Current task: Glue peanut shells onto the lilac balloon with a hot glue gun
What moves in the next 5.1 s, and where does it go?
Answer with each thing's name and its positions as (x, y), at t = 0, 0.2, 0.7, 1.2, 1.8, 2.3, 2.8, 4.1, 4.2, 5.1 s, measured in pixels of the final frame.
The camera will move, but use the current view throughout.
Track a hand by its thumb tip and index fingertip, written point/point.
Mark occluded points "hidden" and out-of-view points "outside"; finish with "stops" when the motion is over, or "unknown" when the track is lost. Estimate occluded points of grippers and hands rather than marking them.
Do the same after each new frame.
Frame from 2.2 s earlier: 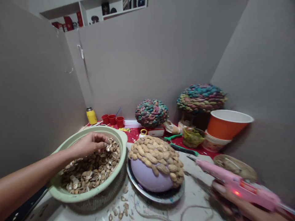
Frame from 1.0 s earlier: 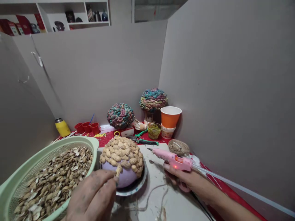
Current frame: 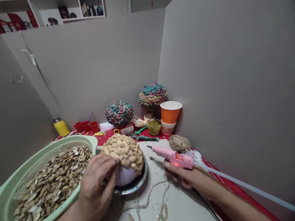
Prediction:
pink hot glue gun: (176, 158) (176, 159) (187, 154) (153, 176) (163, 187) (163, 203) (169, 155) (166, 199) (166, 200) (166, 219)
peanut shell: (118, 161) (119, 161) (115, 167) (131, 194) (137, 198) outside outside (127, 210) (127, 207) (115, 185)
left hand: (112, 169)/(118, 164) (114, 169)/(119, 164) (110, 174)/(109, 165) (120, 203)/(131, 199) (137, 196)/(133, 194) outside outside (126, 215)/(128, 201) (127, 212)/(127, 199) (115, 189)/(113, 176)

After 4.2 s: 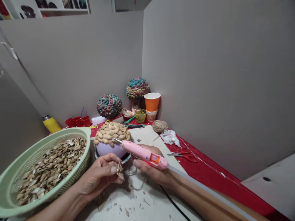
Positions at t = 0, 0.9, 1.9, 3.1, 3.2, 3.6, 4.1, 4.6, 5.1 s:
pink hot glue gun: (145, 155) (146, 166) (143, 166) (143, 164) (143, 165) stops
peanut shell: (119, 168) (109, 154) (109, 153) (111, 154) (111, 154) (110, 153) (109, 153) (108, 151) (108, 150)
left hand: (119, 169)/(119, 164) (109, 156)/(107, 149) (111, 155)/(106, 151) (110, 157)/(105, 154) (110, 157)/(104, 153) (110, 154)/(105, 152) (109, 153)/(103, 149) (108, 152)/(103, 148) (108, 151)/(102, 147)

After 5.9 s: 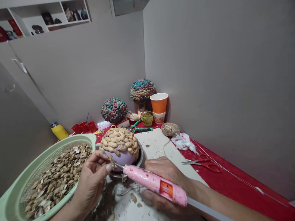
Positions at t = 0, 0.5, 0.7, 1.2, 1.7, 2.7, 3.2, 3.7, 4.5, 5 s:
pink hot glue gun: (154, 184) (154, 183) (154, 183) (154, 185) (153, 186) (151, 187) (160, 178) (169, 166) (178, 153) (177, 152)
peanut shell: (112, 162) (114, 164) (114, 164) (113, 164) (113, 162) (111, 161) (111, 162) (102, 161) (93, 166) (114, 147)
left hand: (113, 164)/(106, 159) (116, 167)/(109, 162) (116, 167)/(109, 162) (114, 166)/(107, 161) (112, 163)/(106, 159) (111, 162)/(105, 158) (111, 162)/(105, 158) (99, 164)/(93, 161) (91, 174)/(88, 166) (111, 151)/(114, 153)
right hand: (143, 193)/(152, 192) (144, 191)/(158, 190) (144, 192)/(157, 191) (143, 193)/(140, 186) (141, 194)/(152, 192) (139, 192)/(150, 189) (144, 180)/(157, 183) unknown

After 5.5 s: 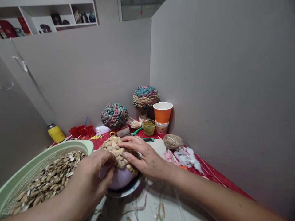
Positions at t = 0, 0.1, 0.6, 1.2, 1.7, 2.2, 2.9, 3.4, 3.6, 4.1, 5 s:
left hand: (111, 166)/(116, 169) (111, 166)/(116, 170) (112, 166)/(118, 170) (111, 168)/(118, 169) (110, 167)/(113, 174) (97, 191)/(98, 172) (108, 168)/(106, 153) (106, 168)/(106, 153) (105, 167)/(105, 151) stops
right hand: (125, 154)/(117, 146) (125, 154)/(117, 147) (125, 154)/(118, 147) (121, 160)/(117, 148) (121, 160)/(117, 149) (120, 160)/(117, 149) (121, 163)/(113, 157) (119, 167)/(111, 169) (121, 171)/(112, 170) (123, 174)/(112, 171) (130, 170)/(117, 166)

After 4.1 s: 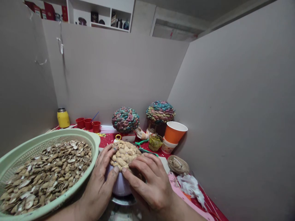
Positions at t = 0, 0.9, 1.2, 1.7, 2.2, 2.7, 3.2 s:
right hand: (134, 179)/(124, 172) (141, 178)/(132, 169) (136, 163)/(132, 148) (133, 163)/(130, 146) stops

